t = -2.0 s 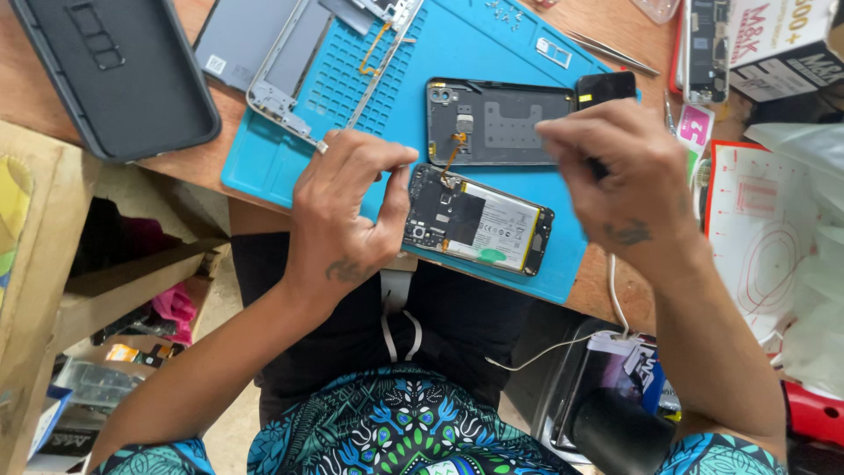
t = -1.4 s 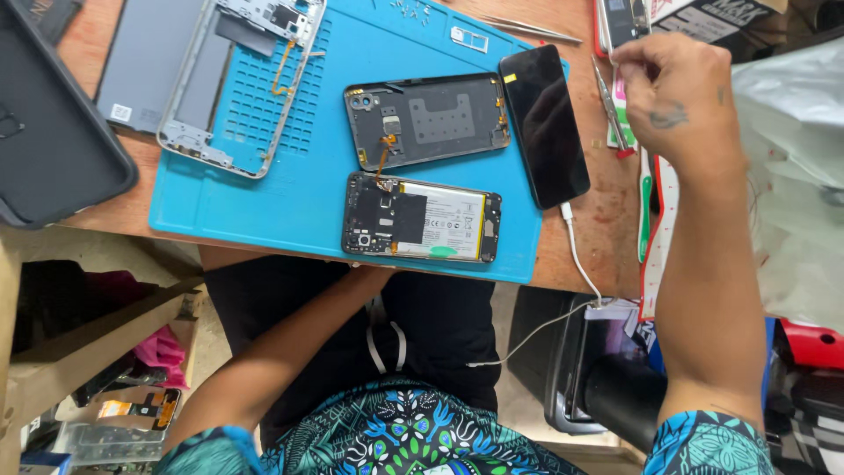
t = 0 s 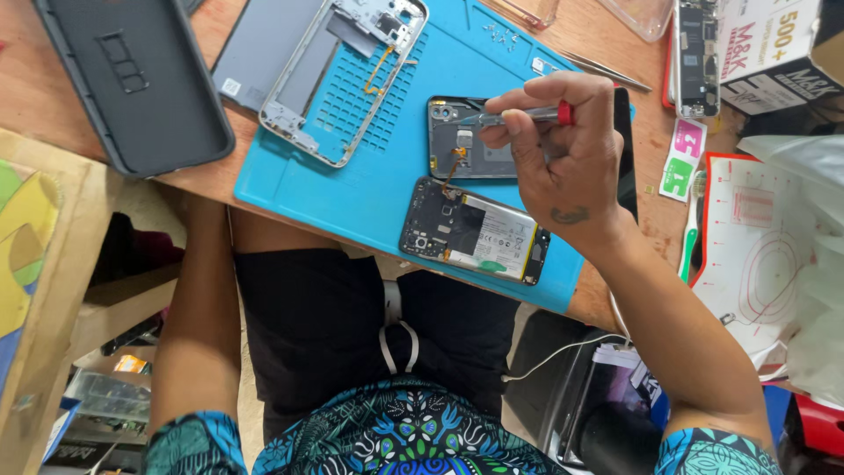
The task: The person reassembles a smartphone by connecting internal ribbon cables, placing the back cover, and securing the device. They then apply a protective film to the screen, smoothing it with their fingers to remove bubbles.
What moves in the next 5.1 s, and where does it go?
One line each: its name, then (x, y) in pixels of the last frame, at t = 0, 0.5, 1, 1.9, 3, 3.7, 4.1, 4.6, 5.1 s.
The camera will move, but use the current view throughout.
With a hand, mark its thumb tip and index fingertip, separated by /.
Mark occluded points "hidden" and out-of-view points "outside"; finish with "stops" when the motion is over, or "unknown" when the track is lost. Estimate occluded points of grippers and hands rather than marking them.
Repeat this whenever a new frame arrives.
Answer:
silver screwdriver with red cap: (520, 117) (539, 123) (576, 195) (578, 203) (528, 202) (492, 199) (497, 200) (502, 200) (508, 201)
left hand: (237, 143)/(219, 136) (286, 271)/(297, 265) (482, 205)/(469, 177) (469, 203)/(471, 191) (431, 207)/(444, 160) (425, 199)/(436, 158) (422, 195)/(433, 156) (417, 193)/(424, 156) (413, 191)/(421, 157)
right hand: (513, 115)/(543, 101) (531, 117)/(562, 108) (602, 196)/(641, 177) (596, 204)/(638, 185) (532, 199)/(562, 179) (470, 205)/(483, 166) (476, 195)/(477, 145) (484, 195)/(493, 159) (485, 208)/(495, 182)

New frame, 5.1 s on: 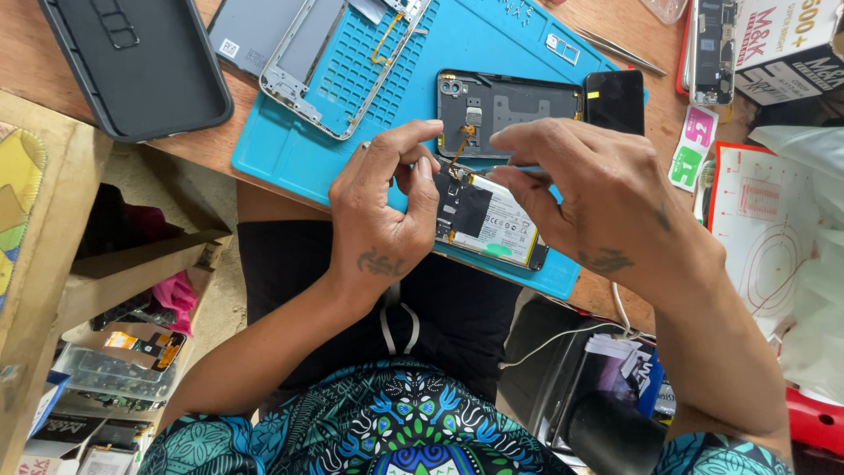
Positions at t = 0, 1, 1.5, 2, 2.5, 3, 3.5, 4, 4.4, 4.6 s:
silver screwdriver with red cap: (525, 170) (692, 105) (676, 113) (689, 125) stops
smartphone body with screen and battery: (480, 215) (480, 215) (480, 215) (480, 215) (480, 215) (480, 215) (488, 208) (490, 211) (500, 207) (504, 206)
left hand: (422, 161)/(432, 123) (496, 72)/(481, 51) (491, 66)/(481, 64) (501, 56)/(486, 64) (497, 56)/(481, 69) (473, 71)/(470, 42) (451, 182)/(442, 148) (429, 252)/(432, 188) (434, 244)/(445, 206) (432, 228)/(454, 197)
right hand: (498, 180)/(510, 152) (699, 128)/(699, 122) (675, 129)/(689, 128) (535, 90)/(542, 78) (521, 78)/(531, 82) (516, 268)/(547, 218) (501, 261)/(532, 196) (508, 258)/(536, 179) (522, 252)/(538, 180) (526, 249)/(537, 186)

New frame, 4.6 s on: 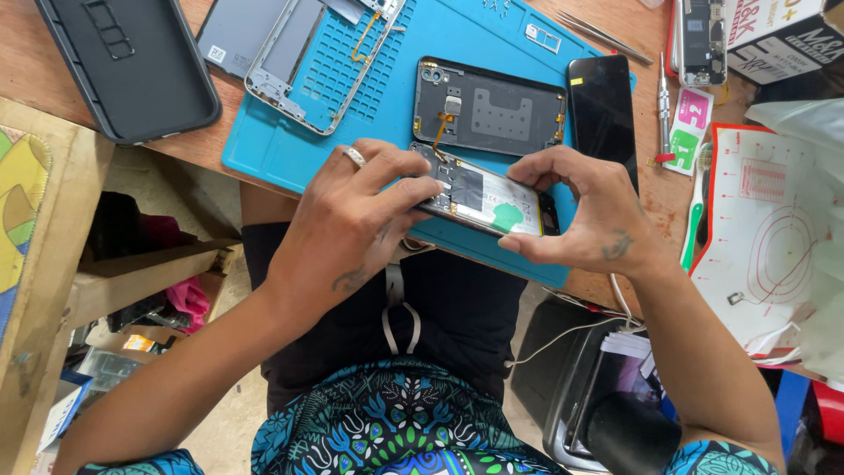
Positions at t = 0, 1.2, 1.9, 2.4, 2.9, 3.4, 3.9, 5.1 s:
smartphone body with screen and battery: (483, 197) (490, 187) (479, 150) (486, 140) (495, 160) (514, 183) (537, 175) (491, 183)
dark phone back cover: (491, 107) (491, 107) (491, 107) (500, 96) (491, 92) (432, 153) (480, 183) (476, 224)
left hand: (414, 222)/(431, 189) (442, 172)/(449, 157) (419, 87)/(406, 55) (435, 58)/(406, 59) (429, 66)/(408, 56) (424, 116)/(413, 106) (417, 135)/(410, 131) (417, 189)/(412, 148)
right hand: (510, 240)/(518, 177) (502, 201)/(522, 190) (519, 181)/(517, 145) (524, 161)/(528, 118) (530, 159)/(527, 118) (521, 215)/(506, 144) (551, 218)/(525, 158) (512, 245)/(503, 151)

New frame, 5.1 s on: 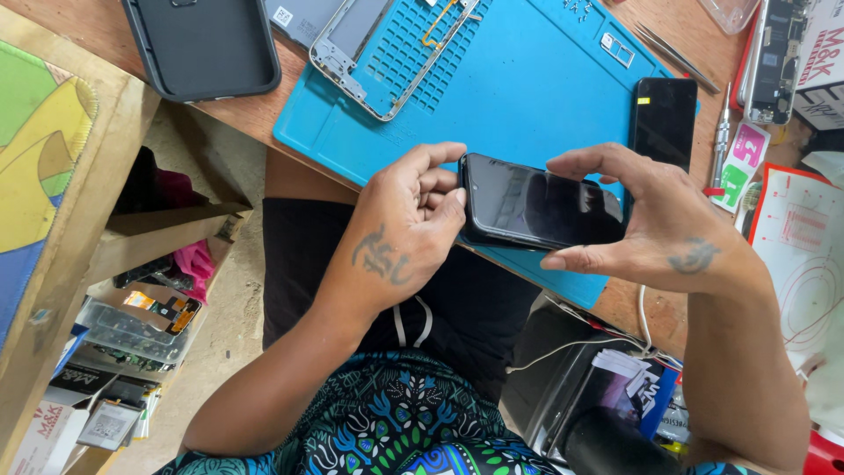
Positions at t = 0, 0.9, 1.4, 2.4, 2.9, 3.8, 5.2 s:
smartphone body with screen and battery: (545, 205) (538, 208) (531, 214) (526, 224) (531, 256) (542, 243) (536, 220)
dark phone back cover: (517, 241) (525, 249) (522, 256) (513, 267) (527, 300) (533, 191) (535, 211)
left hand: (466, 197)/(466, 151) (456, 202)/(459, 156) (480, 203)/(463, 160) (474, 197)/(469, 168) (476, 218)/(475, 184) (508, 192)/(514, 204) (524, 224)/(531, 203)
right hand: (551, 271)/(559, 171) (543, 272)/(550, 173) (536, 279)/(542, 180) (530, 294)/(539, 188) (549, 219)/(527, 206) (568, 215)/(558, 209) (549, 235)/(556, 197)

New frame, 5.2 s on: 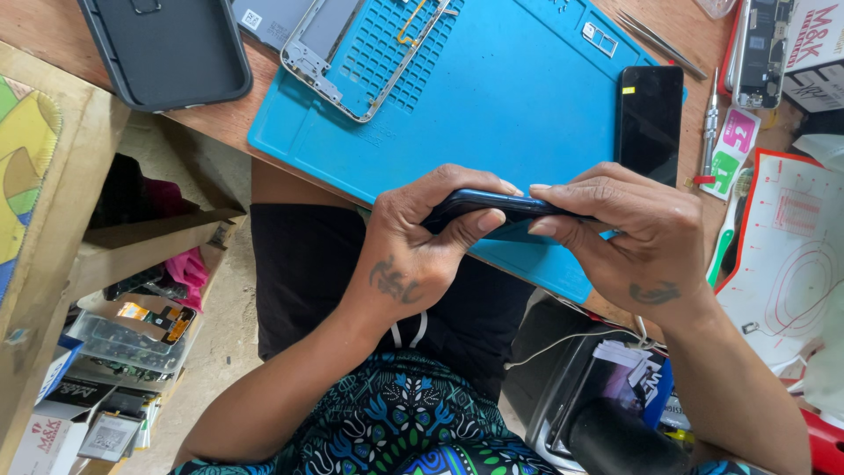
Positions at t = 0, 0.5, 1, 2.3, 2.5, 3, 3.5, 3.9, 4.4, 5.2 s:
smartphone body with screen and battery: (517, 211) (522, 205) (524, 154) (544, 156) (559, 154) (539, 157) (557, 153) (559, 162) (540, 174) (493, 166)
dark phone back cover: (517, 202) (482, 142) (499, 146) (542, 149) (556, 141) (531, 128) (556, 146) (560, 156) (541, 167) (493, 159)
left hand: (504, 216)/(510, 194) (481, 189)/(488, 145) (515, 187)/(516, 185) (535, 195)/(504, 192) (550, 178)/(519, 179) (532, 163)/(486, 181) (553, 184)/(521, 156) (526, 184)/(525, 150) (526, 188)/(529, 156) (456, 173)/(465, 147)
right hand: (532, 225)/(536, 186) (567, 186)/(555, 171) (539, 198)/(505, 184) (602, 124)/(578, 126) (632, 135)/(587, 93) (598, 141)/(582, 118) (584, 148)/(601, 128) (589, 181)/(604, 138) (545, 180)/(554, 158) (527, 197)/(533, 154)

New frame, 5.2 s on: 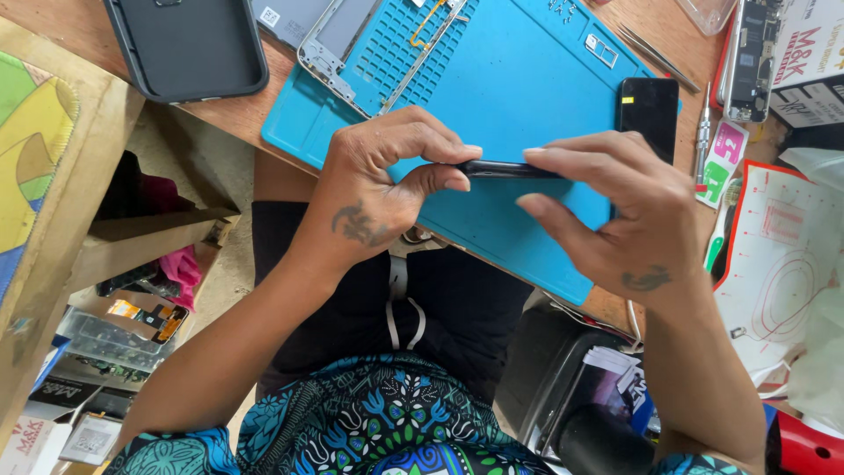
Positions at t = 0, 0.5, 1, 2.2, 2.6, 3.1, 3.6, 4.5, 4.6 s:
smartphone body with screen and battery: (504, 172) (482, 172) (485, 167) (519, 170) (521, 168) (532, 156) (555, 143) (611, 143) (606, 151)
dark phone back cover: (504, 165) (482, 165) (485, 161) (518, 165) (520, 163) (531, 151) (554, 137) (611, 126) (607, 139)
left hand: (467, 176)/(479, 151) (471, 178)/(480, 159) (479, 181)/(483, 146) (458, 180)/(471, 168) (460, 179)/(474, 167) (452, 151)/(431, 161) (512, 192)/(514, 127) (551, 148)/(547, 122) (556, 159)/(552, 137)
right hand: (534, 203)/(542, 161) (491, 182)/(493, 155) (498, 173)/(502, 148) (490, 184)/(499, 151) (491, 180)/(505, 155) (502, 168)/(515, 142) (517, 145)/(535, 121) (684, 136)/(704, 95) (659, 161)/(676, 113)

